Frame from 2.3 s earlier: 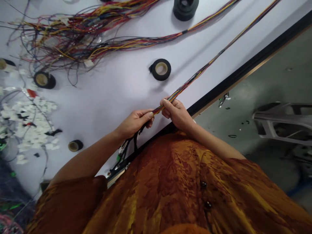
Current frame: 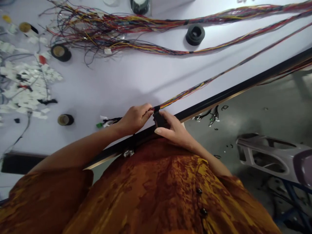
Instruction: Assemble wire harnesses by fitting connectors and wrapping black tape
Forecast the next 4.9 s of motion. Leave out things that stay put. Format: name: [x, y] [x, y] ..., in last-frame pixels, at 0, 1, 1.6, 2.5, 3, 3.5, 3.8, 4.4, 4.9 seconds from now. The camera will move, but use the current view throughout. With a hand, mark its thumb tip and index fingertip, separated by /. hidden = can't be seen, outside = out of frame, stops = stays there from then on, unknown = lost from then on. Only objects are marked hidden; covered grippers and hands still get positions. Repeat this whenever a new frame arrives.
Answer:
black tape roll with cardboard core: [159, 120] [147, 96] [158, 125] [156, 126] [140, 106] [155, 127] [155, 128] [155, 132] [154, 130]
multicolored wire harness with taped connector branches: [190, 91] [194, 87] [189, 93] [186, 93] [185, 92] [184, 98] [179, 99] [180, 106] [181, 106]
left hand: [153, 112]/[151, 115] [153, 114]/[152, 117] [148, 115]/[145, 119] [146, 117]/[143, 120] [150, 113]/[150, 125] [150, 118]/[146, 122] [147, 120]/[150, 122] [143, 127]/[145, 126] [137, 129]/[137, 133]
right hand: [151, 129]/[151, 116] [166, 114]/[154, 116] [159, 126]/[149, 118] [162, 130]/[148, 118] [158, 119]/[154, 103] [154, 129]/[149, 117] [152, 112]/[152, 120] [152, 117]/[156, 126] [155, 123]/[152, 122]

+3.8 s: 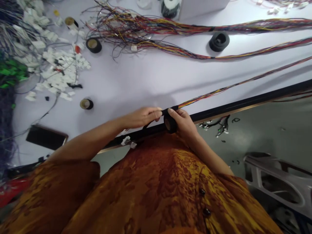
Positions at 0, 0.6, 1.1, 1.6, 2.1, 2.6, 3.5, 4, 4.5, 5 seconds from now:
black tape roll with cardboard core: [170, 123] [172, 125] [172, 123] [173, 120] [169, 114] [169, 118] [169, 125] [170, 129] [166, 127] [169, 131]
multicolored wire harness with taped connector branches: [197, 98] [197, 105] [199, 105] [204, 107] [212, 108] [225, 108] [210, 101] [218, 104] [204, 102] [199, 108]
left hand: [163, 114]/[164, 117] [157, 121]/[158, 120] [150, 122]/[149, 126] [150, 119]/[151, 116] [159, 118]/[163, 125] [166, 122]/[174, 135] [168, 125]/[168, 126] [168, 123]/[170, 128] [165, 117]/[169, 121] [164, 123]/[166, 125]
right hand: [168, 108]/[166, 116] [168, 113]/[169, 122] [170, 118]/[167, 117] [171, 120]/[166, 114] [174, 122]/[168, 114] [181, 127]/[171, 115] [173, 128]/[178, 120] [185, 104]/[183, 111] [165, 138]/[169, 114] [157, 143]/[163, 126]

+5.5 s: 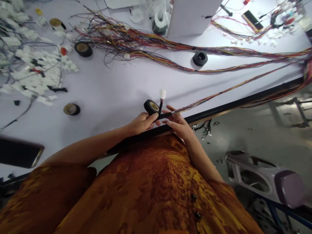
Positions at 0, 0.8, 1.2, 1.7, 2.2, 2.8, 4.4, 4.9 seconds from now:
black tape roll with cardboard core: [152, 108] [157, 131] [157, 129] [150, 126] [181, 83] stops
multicolored wire harness with taped connector branches: [191, 106] [191, 104] [191, 105] [183, 99] [193, 101] [218, 132] hidden hidden
thin multicolored wire bundle with white connector: [172, 64] [172, 64] [172, 64] [172, 64] [172, 64] [172, 64] [166, 100] [167, 116]
thick multicolored wire bundle: [173, 45] [173, 45] [173, 45] [173, 45] [173, 45] [173, 45] [174, 47] [168, 41]
left hand: [160, 113]/[159, 126] [158, 119]/[156, 123] [158, 119]/[157, 120] [154, 114]/[154, 114] [157, 114]/[156, 117] [140, 118]/[146, 115] [113, 94]/[115, 89] [126, 107]/[129, 107]
right hand: [167, 123]/[165, 109] [162, 131]/[156, 124] [158, 122]/[158, 123] [150, 118]/[150, 123] [158, 112]/[157, 106] [247, 147]/[230, 150] [133, 57]/[131, 58] [123, 35]/[126, 38]

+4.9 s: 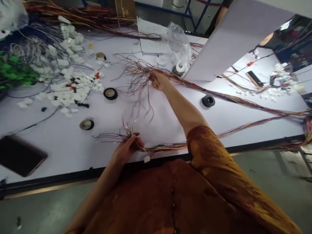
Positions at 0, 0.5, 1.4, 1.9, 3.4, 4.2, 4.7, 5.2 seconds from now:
thin multicolored wire bundle with white connector: [171, 147] [171, 137] [171, 132] [171, 132] [173, 133] [174, 135] [170, 133] [170, 133]
thick multicolored wire bundle: [183, 81] [190, 85] [185, 84] stops
left hand: [136, 134]/[138, 134] [122, 144]/[123, 141] unknown
right hand: [149, 74]/[150, 76] [158, 77]/[162, 84] [193, 133]/[192, 134] [188, 130]/[187, 131] [196, 112]/[194, 113] [196, 106]/[191, 112] [166, 122]/[165, 124] [166, 129]/[164, 129]

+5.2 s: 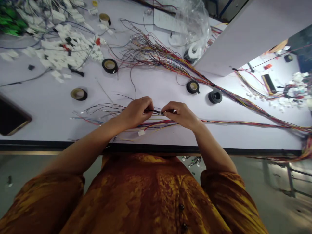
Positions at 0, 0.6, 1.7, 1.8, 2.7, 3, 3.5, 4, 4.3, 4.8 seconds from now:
thin multicolored wire bundle with white connector: [168, 122] [167, 121] [170, 117] [171, 117] [183, 123] [175, 127] [172, 130] [167, 124] [168, 122] [169, 119]
left hand: [150, 112]/[151, 111] [147, 106]/[146, 103] [151, 122]/[152, 116] [149, 124]/[150, 119] [149, 126]/[149, 122] [141, 128]/[143, 125] [150, 115]/[149, 112] [148, 97]/[149, 102] [145, 98]/[147, 103] [144, 99]/[145, 100]
right hand: [164, 114]/[162, 114] [165, 104]/[164, 104] [164, 92]/[163, 92] [168, 101]/[167, 102] [162, 122]/[164, 122] [178, 105]/[178, 113] [165, 101]/[165, 105] [154, 103]/[154, 102] [153, 94]/[153, 99] [155, 104]/[156, 106]

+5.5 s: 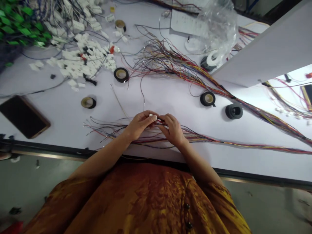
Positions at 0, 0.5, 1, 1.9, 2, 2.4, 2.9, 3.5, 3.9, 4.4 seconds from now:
black tape roll with cardboard core: [208, 99] [208, 99] [208, 99] [165, 130] [155, 133] [162, 121] [162, 140] [177, 143] [176, 141] [163, 134]
thin multicolored wire bundle with white connector: [186, 136] [189, 138] [194, 141] [194, 140] [190, 140] [201, 144] [192, 144] [203, 150] [202, 148] [204, 145]
left hand: [158, 117]/[159, 117] [163, 121]/[162, 113] [161, 120]/[161, 115] [159, 118]/[158, 115] [160, 118]/[159, 115] [166, 145]/[170, 140] [163, 125]/[158, 123] [170, 136]/[165, 131] [166, 133]/[160, 129] [164, 135]/[161, 130]
right hand: [158, 123]/[156, 120] [160, 124]/[157, 123] [213, 98]/[214, 94] [167, 129]/[164, 122] [160, 139]/[152, 135] [162, 119]/[164, 115] [160, 151]/[159, 138] [183, 137]/[174, 131] [182, 137]/[173, 132] [175, 137]/[168, 139]

